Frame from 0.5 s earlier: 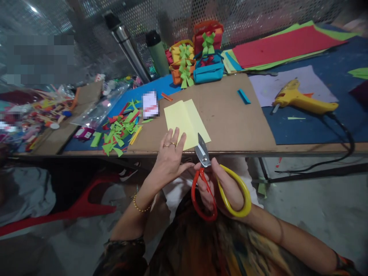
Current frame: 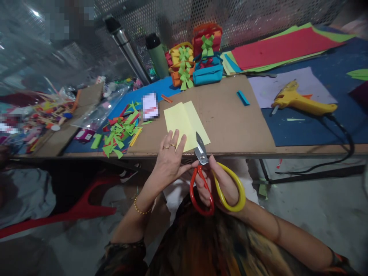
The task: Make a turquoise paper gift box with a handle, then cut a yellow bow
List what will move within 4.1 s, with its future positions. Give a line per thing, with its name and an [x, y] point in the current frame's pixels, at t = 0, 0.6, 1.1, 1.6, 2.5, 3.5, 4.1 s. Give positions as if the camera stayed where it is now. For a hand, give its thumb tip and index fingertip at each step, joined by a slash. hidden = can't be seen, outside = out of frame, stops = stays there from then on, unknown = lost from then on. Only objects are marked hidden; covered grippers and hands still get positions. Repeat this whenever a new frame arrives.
red and yellow handled scissors: [207, 168] [204, 160] [206, 169] [203, 165] [204, 165] [235, 180] [229, 176]
pale yellow paper sheet: [186, 125] [186, 126] [187, 131] stops
left hand: [192, 162]/[187, 135] [187, 163]/[186, 136] [177, 154]/[187, 140] [177, 155]/[188, 142] [177, 154]/[186, 143] [198, 158]/[199, 143] [199, 156]/[203, 143]
right hand: [207, 154]/[188, 165] [203, 146]/[189, 159] [207, 158]/[193, 170] [203, 152]/[188, 164] [205, 153]/[190, 165] [225, 179]/[227, 193] [214, 175]/[227, 187]

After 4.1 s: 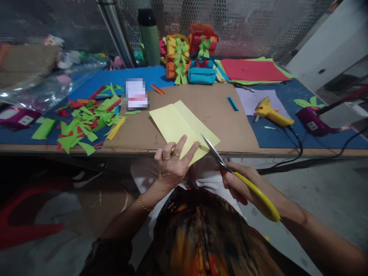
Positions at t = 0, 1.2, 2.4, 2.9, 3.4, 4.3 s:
red and yellow handled scissors: [229, 173] [228, 165] [225, 159] [230, 162] [262, 169] [237, 120]
pale yellow paper sheet: [183, 130] [185, 129] [189, 132] [194, 133] [180, 131] [178, 120]
left hand: [192, 155]/[200, 141] [193, 156]/[202, 141] [197, 159]/[206, 147] [196, 162]/[206, 150] [182, 155]/[188, 146] [176, 138]/[179, 143]
right hand: [219, 172]/[223, 184] [214, 165]/[221, 176] [212, 156]/[222, 173] [222, 153]/[227, 179] [246, 175]/[245, 169] [194, 140]/[195, 150]

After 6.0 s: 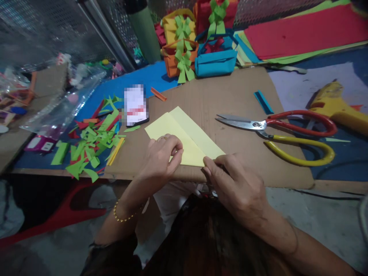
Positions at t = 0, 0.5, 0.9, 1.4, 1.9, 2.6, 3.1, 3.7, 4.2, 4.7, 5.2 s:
red and yellow handled scissors: [270, 130] [270, 130] [270, 130] [270, 130] [270, 130] [270, 130] [270, 130] [270, 130] [266, 155] [261, 186] [225, 219]
pale yellow paper sheet: [185, 138] [185, 137] [185, 137] [182, 134] [181, 132] [180, 133] [179, 133] [174, 155] [172, 153] [158, 133] [160, 129]
left hand: [178, 149]/[179, 154] [182, 148]/[188, 147] [197, 163]/[188, 149] [191, 186]/[187, 147] [170, 167]/[163, 148] [155, 154]/[155, 152] [209, 196]/[202, 156] [179, 184]/[183, 183] [176, 190]/[171, 173] [141, 178]/[140, 166] [135, 175]/[141, 157]
right hand: [208, 168]/[205, 160] [208, 168]/[205, 160] [193, 188]/[204, 165] [195, 192]/[208, 170] [195, 183]/[207, 175] [197, 178]/[206, 176] [208, 174]/[208, 177] [197, 218]/[204, 218] unknown

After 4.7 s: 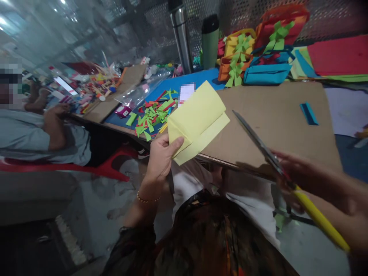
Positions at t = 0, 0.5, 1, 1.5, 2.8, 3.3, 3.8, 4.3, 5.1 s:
red and yellow handled scissors: [282, 175] [240, 188] [235, 183] [235, 185] [255, 167] [278, 149] [277, 117] [256, 106] [251, 106]
pale yellow paper sheet: [197, 120] [201, 117] [213, 127] [218, 134] [258, 118] [260, 109] [261, 109] [255, 129] [259, 122]
small yellow folded paper square: hidden hidden hidden hidden hidden hidden [252, 99] [205, 73] [207, 75]
left hand: [187, 138]/[184, 135] [190, 130]/[190, 126] [202, 137]/[200, 135] [211, 145]/[207, 143] [253, 138]/[241, 134] [292, 120]/[265, 121] [268, 101]/[258, 101] [215, 59]/[208, 64] [218, 62]/[210, 68]
right hand: [273, 184]/[262, 157] [243, 204]/[219, 179] [227, 193]/[219, 176] [223, 192]/[216, 174] [239, 175]/[232, 158] [262, 155]/[249, 142] [266, 111]/[254, 118] [264, 111]/[265, 105] [262, 104]/[249, 101]

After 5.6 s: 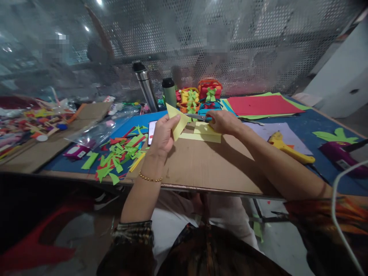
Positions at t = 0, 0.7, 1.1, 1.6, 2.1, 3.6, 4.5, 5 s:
red and yellow handled scissors: [212, 139] [218, 146] stops
pale yellow paper sheet: [215, 140] [211, 125] stops
small yellow folded paper square: [178, 121] [202, 132] [199, 139] [204, 137] [205, 134] [197, 134] [203, 133] [204, 133]
left hand: [183, 115]/[180, 116] [209, 130]/[206, 129] [207, 132]/[206, 125] [208, 133]/[204, 133] [204, 130]/[202, 130] [203, 131]/[203, 130] [211, 133]/[210, 134] [212, 133]/[211, 137]

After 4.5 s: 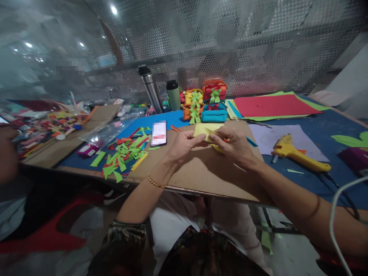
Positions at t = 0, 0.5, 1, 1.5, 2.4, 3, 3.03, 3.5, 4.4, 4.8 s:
left hand: [210, 135]/[211, 136] [212, 136]/[212, 139] [211, 135]/[212, 140] [211, 136]/[212, 140] [209, 136]/[208, 139] [205, 131]/[198, 134] [206, 131]/[198, 134] [202, 136]/[198, 137] [207, 135]/[204, 142] [209, 134]/[204, 141]

